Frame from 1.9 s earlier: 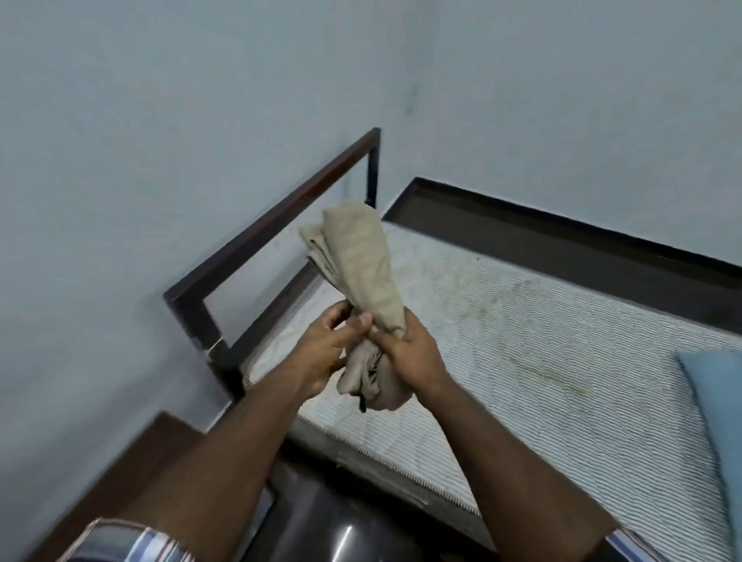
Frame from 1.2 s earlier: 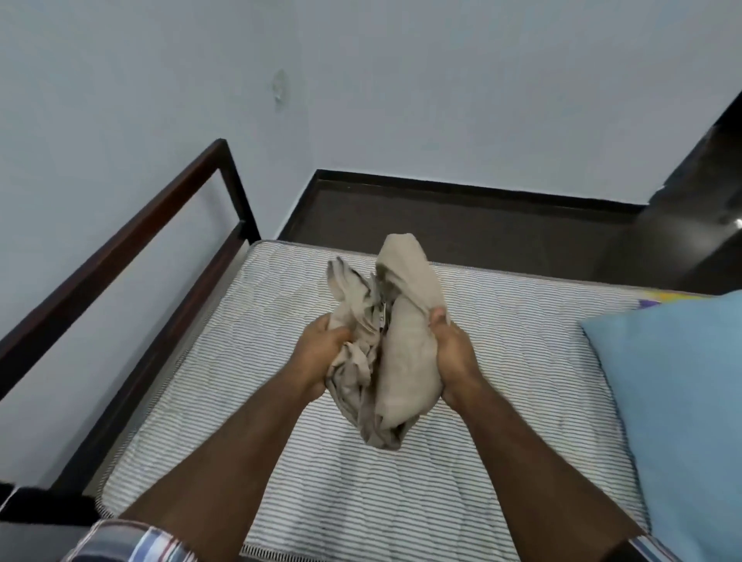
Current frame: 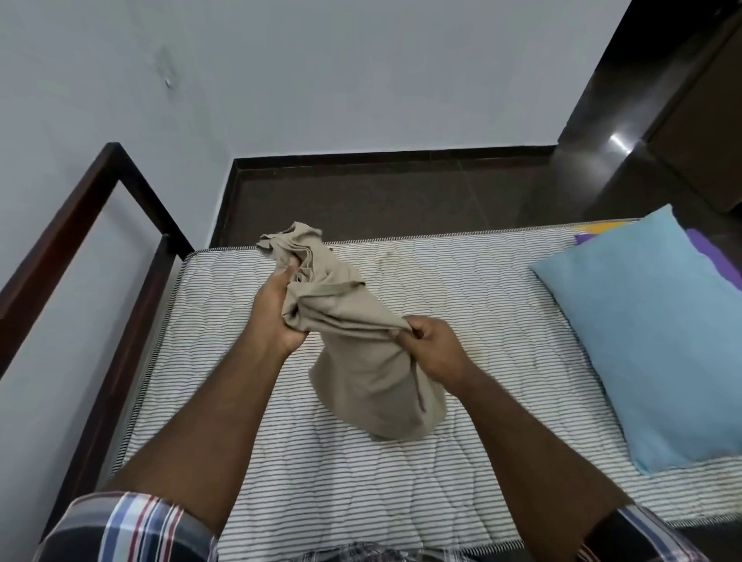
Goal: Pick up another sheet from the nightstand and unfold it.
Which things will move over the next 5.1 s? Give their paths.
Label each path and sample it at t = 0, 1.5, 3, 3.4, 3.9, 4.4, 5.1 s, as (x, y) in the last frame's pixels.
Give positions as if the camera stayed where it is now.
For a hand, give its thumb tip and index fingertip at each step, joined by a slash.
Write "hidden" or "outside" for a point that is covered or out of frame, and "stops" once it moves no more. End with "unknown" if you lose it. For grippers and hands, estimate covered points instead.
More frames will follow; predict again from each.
beige bed sheet: (357, 342) (378, 366) (359, 339) (392, 345) (360, 361) (367, 334) (404, 347)
left hand: (300, 260)/(320, 258) (328, 273)/(340, 274) (374, 220)/(374, 225) (405, 368)/(372, 290) (337, 270)/(346, 275) (297, 271)/(290, 282) (391, 304)/(385, 306)
right hand: (391, 332)/(388, 337) (413, 340)/(424, 303) (372, 326)/(370, 321) (385, 269)/(382, 268) (387, 315)/(383, 298) (460, 254)/(455, 247) (421, 245)/(419, 266)

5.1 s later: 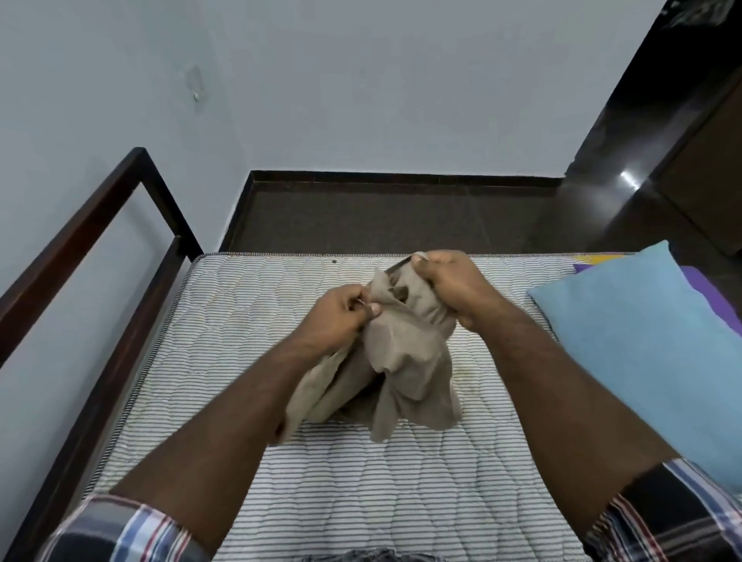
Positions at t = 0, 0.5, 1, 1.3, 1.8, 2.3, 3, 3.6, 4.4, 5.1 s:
beige bed sheet: (388, 353) (395, 374) (381, 354) (384, 332) (378, 319) (382, 259) (363, 371) (365, 380) (402, 374) (402, 351)
left hand: (380, 311)/(373, 313) (355, 327)/(344, 295) (330, 276)/(330, 286) (320, 280)/(328, 278) (264, 311)/(262, 311) (264, 202)/(256, 203) (309, 380)/(316, 379) (281, 407)/(279, 397) (414, 337)/(414, 343) (396, 311)/(408, 309)
right hand: (411, 258)/(408, 278) (417, 250)/(430, 275) (501, 253)/(490, 247) (538, 187)/(513, 180) (650, 104)/(644, 87) (560, 120)/(553, 143) (516, 417)/(501, 415) (536, 405)/(525, 399) (512, 302)/(498, 315) (513, 279)/(505, 269)

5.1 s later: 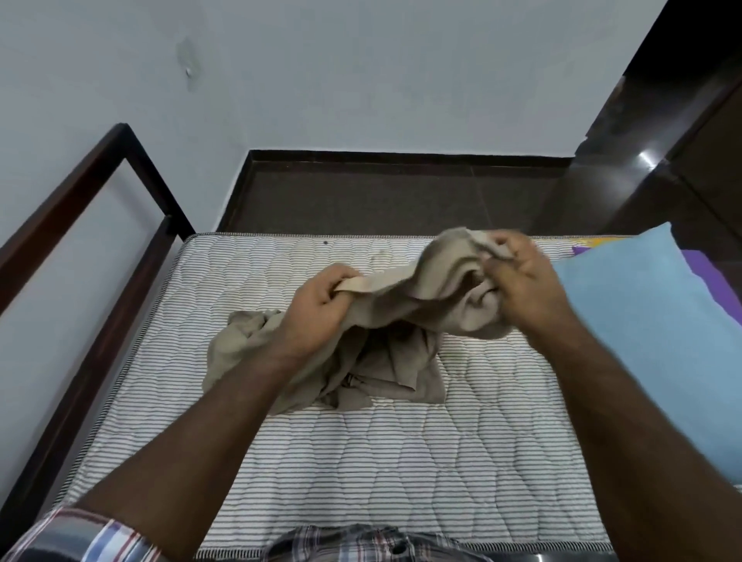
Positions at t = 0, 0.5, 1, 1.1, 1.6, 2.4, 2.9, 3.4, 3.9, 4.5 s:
beige bed sheet: (359, 330) (369, 330) (344, 342) (336, 341) (332, 310) (335, 311) (353, 304) (355, 312) (348, 332) (350, 324)
left hand: (356, 289)/(367, 288) (344, 323)/(328, 334) (359, 290)/(372, 285) (345, 297)/(365, 282) (313, 291)/(320, 281) (307, 276)/(304, 270) (311, 318)/(311, 302) (322, 285)/(320, 281) (294, 297)/(295, 314) (309, 302)/(314, 288)
right hand: (476, 257)/(470, 247) (484, 222)/(486, 225) (372, 316)/(361, 266) (372, 314)/(376, 299) (418, 265)/(419, 228) (406, 239)/(428, 229) (425, 204)/(447, 192) (419, 209)/(412, 207) (456, 250)/(446, 229) (430, 237)/(415, 219)

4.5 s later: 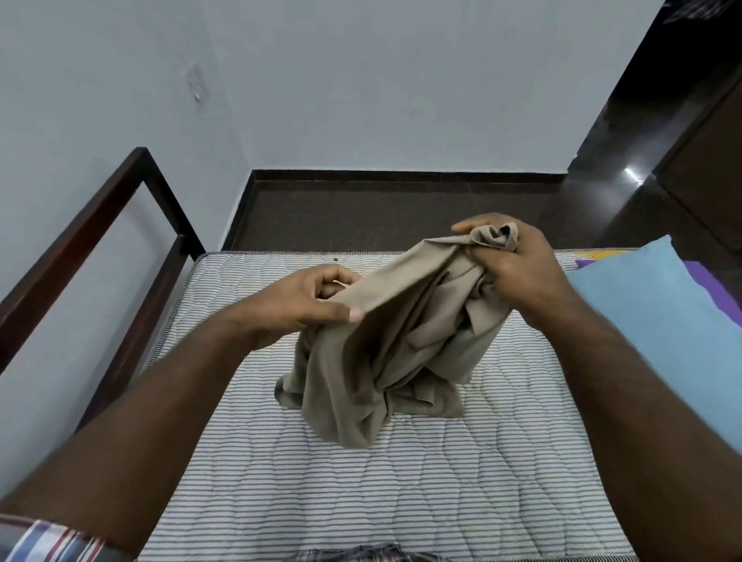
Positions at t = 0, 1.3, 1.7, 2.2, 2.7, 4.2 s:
beige bed sheet: (397, 338) (396, 327) (408, 318) (395, 338) (389, 336) (503, 170)
left hand: (358, 318)/(358, 304) (374, 311)/(382, 281) (355, 284)/(354, 290) (411, 252)/(406, 242) (376, 257)/(381, 262) (96, 1)/outside
right hand: (470, 254)/(458, 238) (441, 243)/(443, 243) (470, 223)/(466, 214) (431, 234)/(438, 251) (444, 250)/(436, 213) outside

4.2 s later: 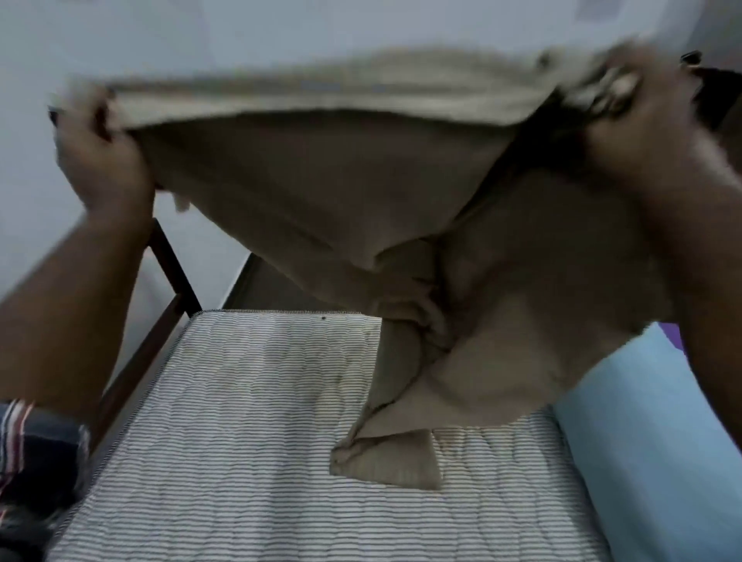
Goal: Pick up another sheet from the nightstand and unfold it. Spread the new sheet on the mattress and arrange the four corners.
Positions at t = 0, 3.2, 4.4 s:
beige bed sheet: (417, 243) (314, 493) (452, 504)
right hand: (565, 113)/(571, 90) outside (603, 512)/(580, 532)

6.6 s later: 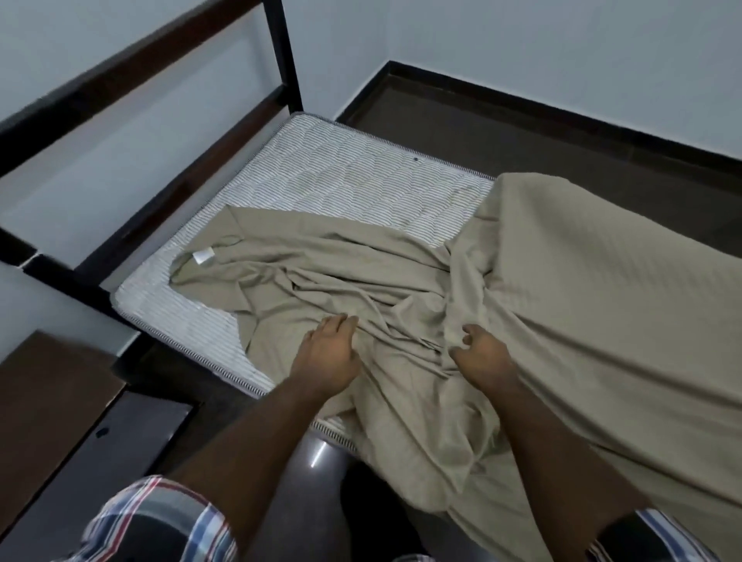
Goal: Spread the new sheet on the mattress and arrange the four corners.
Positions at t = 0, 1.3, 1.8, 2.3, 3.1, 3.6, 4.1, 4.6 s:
beige bed sheet: (475, 313) (380, 207) (356, 213) (338, 218) (320, 261) (295, 284) (301, 289) (329, 294)
left hand: (351, 355)/(351, 320) (354, 139)/(355, 138) unknown
right hand: (451, 351)/(465, 331) (321, 145)/(323, 135) unknown

